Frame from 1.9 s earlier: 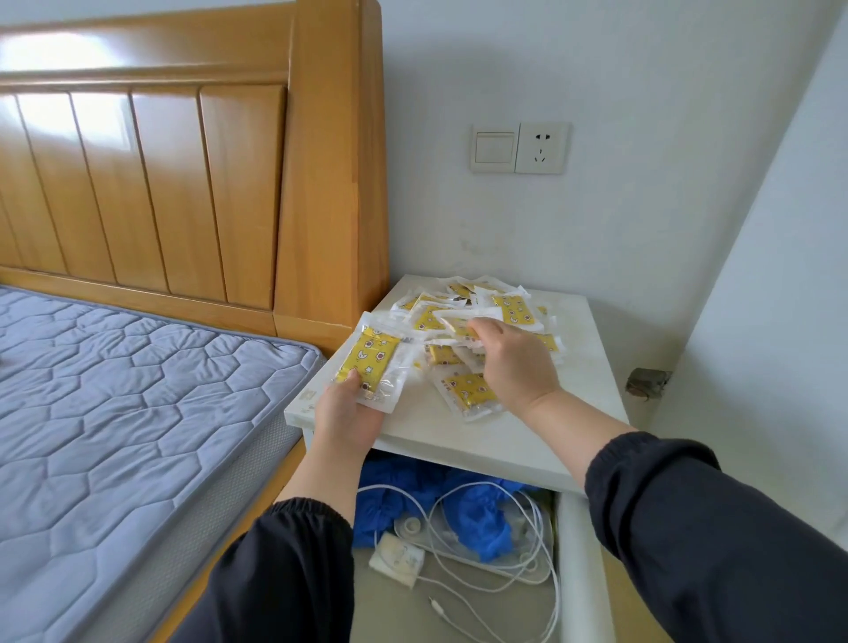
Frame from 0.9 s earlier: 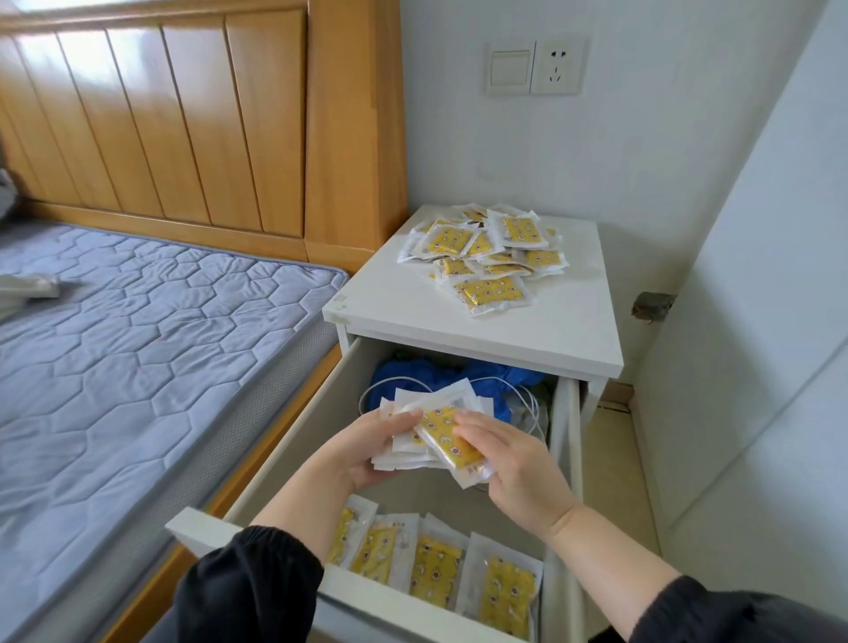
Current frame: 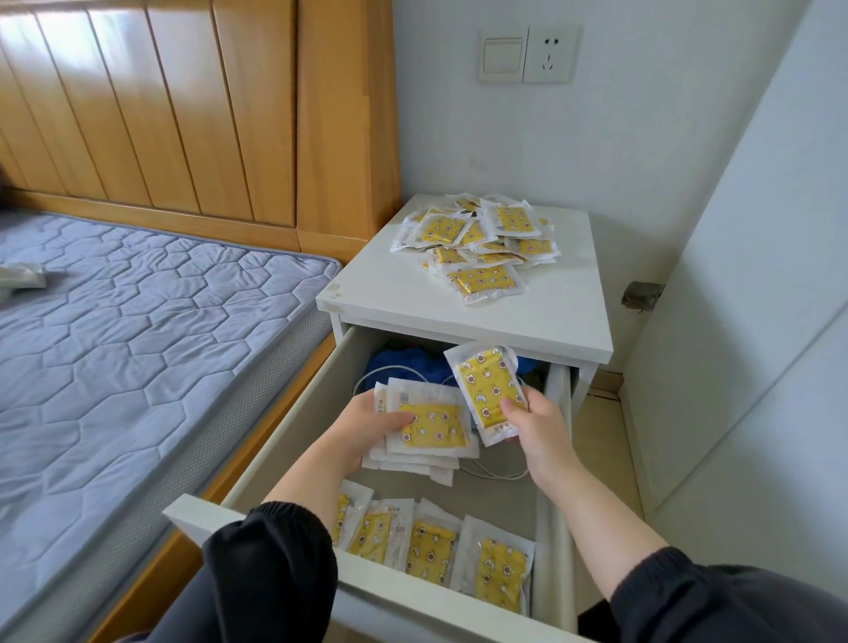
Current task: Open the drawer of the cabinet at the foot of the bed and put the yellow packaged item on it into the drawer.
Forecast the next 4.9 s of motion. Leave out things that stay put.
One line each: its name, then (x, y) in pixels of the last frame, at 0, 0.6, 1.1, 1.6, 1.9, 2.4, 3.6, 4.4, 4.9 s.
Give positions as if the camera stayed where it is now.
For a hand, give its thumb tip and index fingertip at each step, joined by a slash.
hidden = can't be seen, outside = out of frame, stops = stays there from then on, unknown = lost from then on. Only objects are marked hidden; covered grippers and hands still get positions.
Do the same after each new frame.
stack of yellow packets in clear wrappers: (427, 427) (407, 462) (400, 446) (382, 420) (384, 413) (388, 415) (388, 415) (428, 432) (352, 504)
small bunch of yellow packets in clear wrappers: (489, 388) (453, 447) (459, 462) (469, 448) (492, 524) (485, 564) (489, 571) (470, 548) (470, 548)
left hand: (416, 411)/(412, 401) (424, 440)/(426, 434) (421, 429)/(416, 426) (386, 397)/(372, 396) (380, 393)/(366, 393) (385, 393)/(370, 388) (387, 394)/(368, 389) (417, 419)/(416, 412) (331, 437)/(351, 430)
right hand: (497, 397)/(491, 390) (459, 459)/(461, 423) (458, 464)/(457, 439) (475, 454)/(467, 437) (488, 516)/(465, 503) (484, 542)/(469, 526) (468, 585)/(488, 546) (449, 432)/(440, 423) (370, 478)/(377, 476)

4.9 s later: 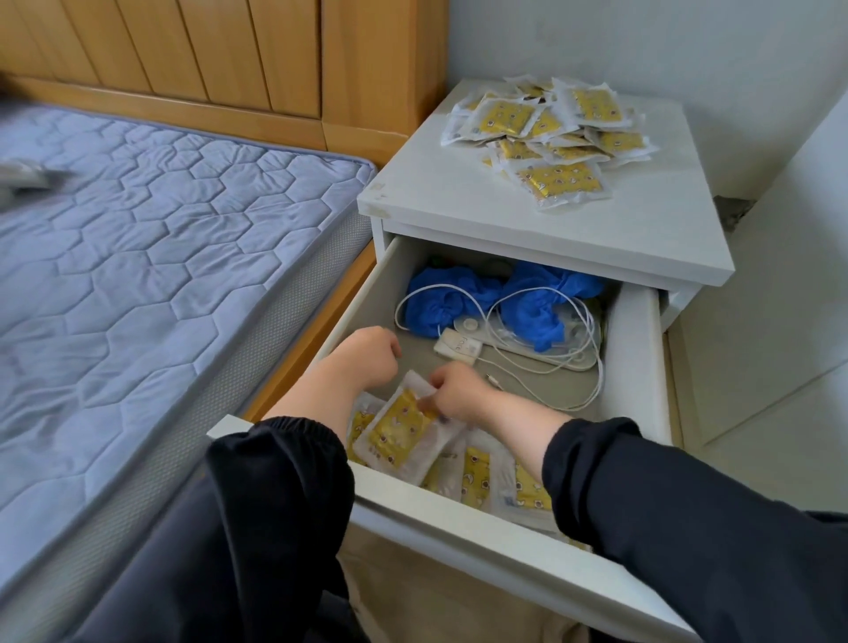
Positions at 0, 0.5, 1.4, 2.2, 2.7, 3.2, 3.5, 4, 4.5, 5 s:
stack of yellow packets in clear wrappers: (401, 430) (393, 441) (423, 468) stops
small bunch of yellow packets in clear wrappers: (533, 485) (533, 485) (548, 482) (563, 511) (557, 508) (566, 517) (569, 523) (568, 527) (548, 519) (541, 490)
left hand: (377, 360)/(397, 353) (380, 413)/(401, 391) (409, 457)/(419, 410) (430, 440)/(420, 407) (435, 433)/(422, 406) (438, 427)/(419, 411) (439, 422)/(421, 406) (438, 422)/(423, 406) (443, 415)/(435, 404) (489, 297)/(509, 288)
right hand: (419, 404)/(428, 403) (446, 395)/(446, 399) (502, 452)/(511, 432) (544, 503)/(524, 448) (526, 491)/(526, 461) (543, 497)/(533, 470) (523, 484)/(500, 475) (555, 519)/(509, 488) (523, 520)/(494, 466) (565, 333)/(546, 322)

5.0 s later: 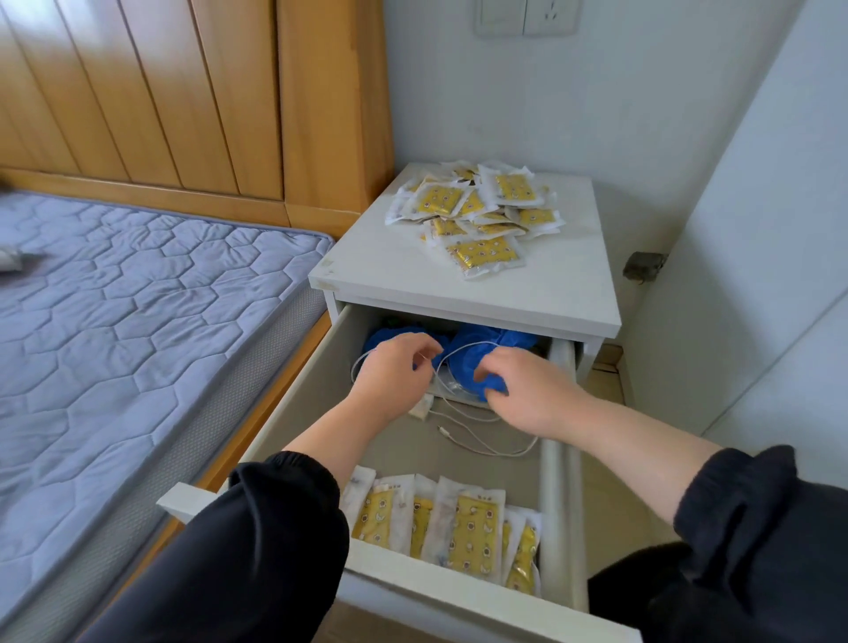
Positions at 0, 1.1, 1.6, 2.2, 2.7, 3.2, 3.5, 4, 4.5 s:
stack of yellow packets in clear wrappers: (484, 252) (484, 252) (474, 245) (463, 247) (460, 247) (456, 243) (435, 235) stops
small bunch of yellow packets in clear wrappers: (534, 217) (534, 217) (534, 217) (534, 217) (534, 217) (535, 219) (537, 225) (551, 241) (557, 250)
left hand: (422, 357)/(441, 347) (473, 264)/(443, 219) (461, 251)/(433, 220) (410, 242)/(408, 215) (441, 244)/(431, 226) (435, 240)/(429, 230) (413, 234)/(400, 217) (410, 236)/(391, 211) (411, 237)/(393, 212)
right hand: (487, 385)/(473, 376) (503, 249)/(497, 207) (507, 245)/(495, 232) (504, 257)/(491, 258) (521, 239)/(520, 210) (521, 231)/(506, 225) (543, 241)/(526, 237) (582, 250)/(562, 257) (545, 257)/(569, 249)

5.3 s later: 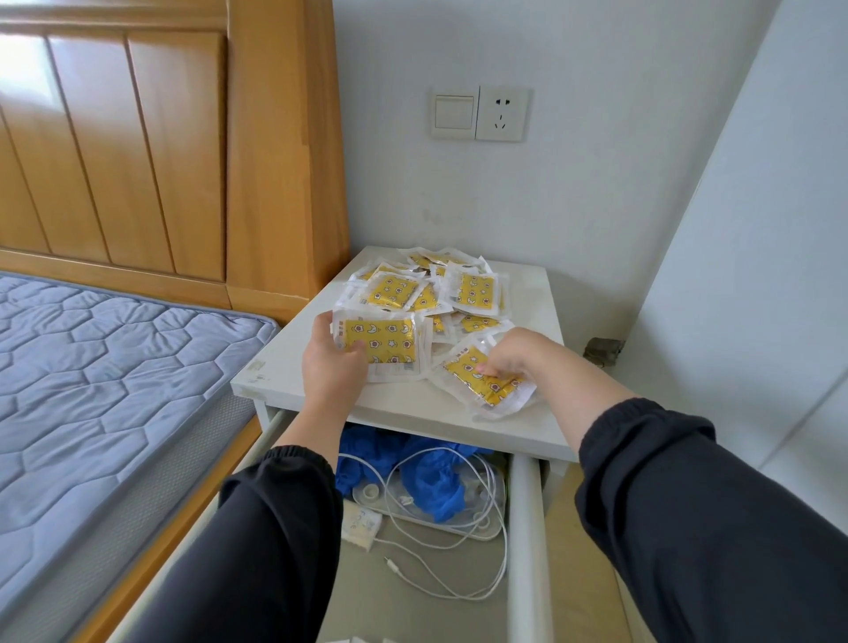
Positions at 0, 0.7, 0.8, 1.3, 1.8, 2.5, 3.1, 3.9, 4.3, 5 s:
stack of yellow packets in clear wrappers: (379, 342) (375, 370) (367, 393) (320, 544) outside outside outside outside outside outside
small bunch of yellow packets in clear wrappers: (482, 374) (484, 393) (481, 397) (434, 496) (420, 617) outside outside outside outside outside
left hand: (355, 338)/(336, 309) (353, 364)/(348, 348) (343, 380)/(339, 363) (301, 508)/(298, 472) outside/(324, 631) outside outside/(339, 640) outside/(362, 642) outside/(361, 618) (379, 465)/(402, 438)
right hand: (480, 351)/(503, 345) (474, 377)/(501, 373) (473, 385)/(500, 384) (443, 466)/(438, 460) (425, 595)/(428, 588) outside outside outside outside/(396, 627) (450, 479)/(453, 452)

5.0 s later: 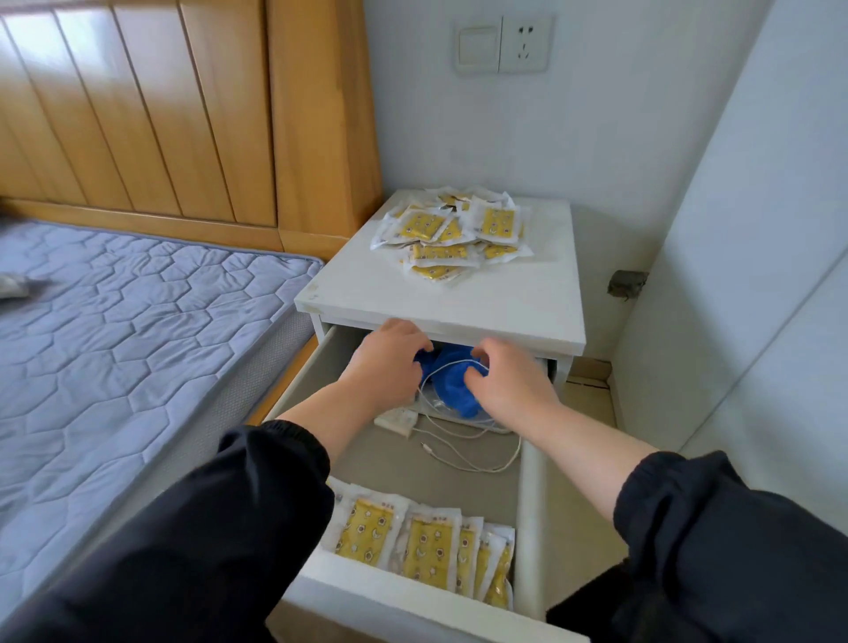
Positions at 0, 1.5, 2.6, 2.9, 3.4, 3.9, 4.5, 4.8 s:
stack of yellow packets in clear wrappers: (440, 253) (440, 253) (452, 269) (452, 275) (444, 280) (436, 275) (420, 261) (421, 260)
left hand: (412, 355)/(431, 338) (450, 283)/(441, 249) (409, 276)/(419, 251) (413, 264)/(415, 248) (432, 277)/(419, 248) (426, 277)/(404, 246) (408, 257)/(381, 219) (407, 259)/(388, 219)
right hand: (468, 363)/(472, 346) (486, 271)/(496, 259) (446, 289)/(444, 267) (457, 284)/(453, 255) (463, 284)/(455, 267) (446, 282)/(451, 258) (491, 250)/(502, 238) (497, 250)/(500, 229)

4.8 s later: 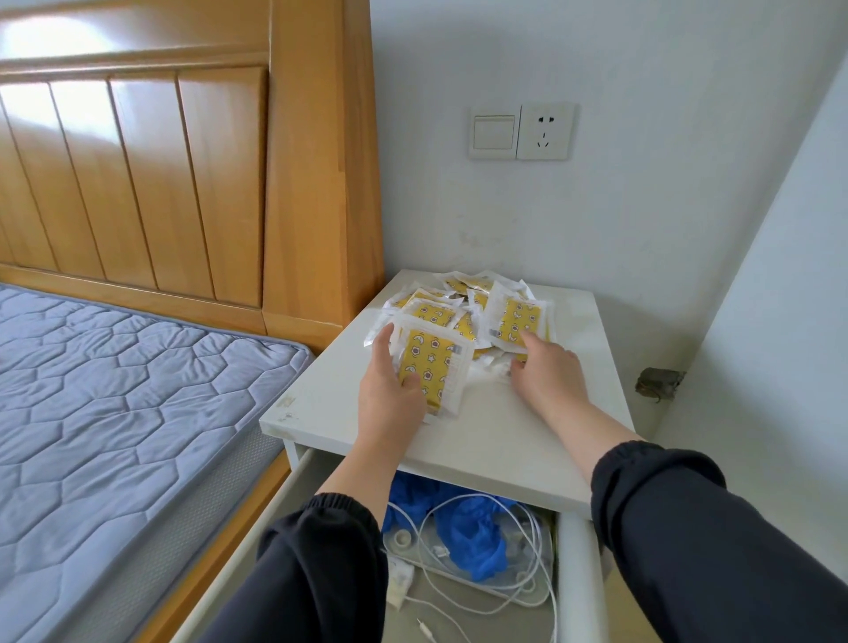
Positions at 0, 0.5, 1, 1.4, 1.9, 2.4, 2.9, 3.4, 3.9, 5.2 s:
stack of yellow packets in clear wrappers: (427, 365) (429, 366) (429, 367) (430, 367) (429, 366) (431, 368) (431, 366) (430, 364) (420, 404) (324, 617)
yellow packet in clear wrapper: (519, 361) (529, 369) (542, 396) (567, 417) (553, 425) (550, 414) (547, 402) stops
yellow packet in clear wrapper: hidden hidden hidden hidden (545, 418) (525, 403) (512, 383) (522, 376) (538, 422) outside
yellow packet in clear wrapper: (519, 321) (519, 321) (519, 321) (519, 321) (519, 321) (515, 358) (501, 342) (513, 328) (542, 342) (542, 342)
left hand: (410, 370)/(388, 319) (411, 373)/(393, 323) (410, 371)/(392, 322) (412, 373)/(394, 323) (411, 373)/(395, 325) (412, 372)/(395, 323) (412, 373)/(397, 325) (412, 371)/(397, 323) (405, 423)/(403, 396) (290, 610)/(310, 554)
right hand: (520, 357)/(522, 329) (528, 371)/(532, 362) (542, 369)/(570, 338) (540, 399)/(560, 374) (533, 395)/(546, 376) (513, 377)/(538, 319) (488, 370)/(525, 346) (514, 354)/(544, 343) (539, 388)/(550, 388) outside

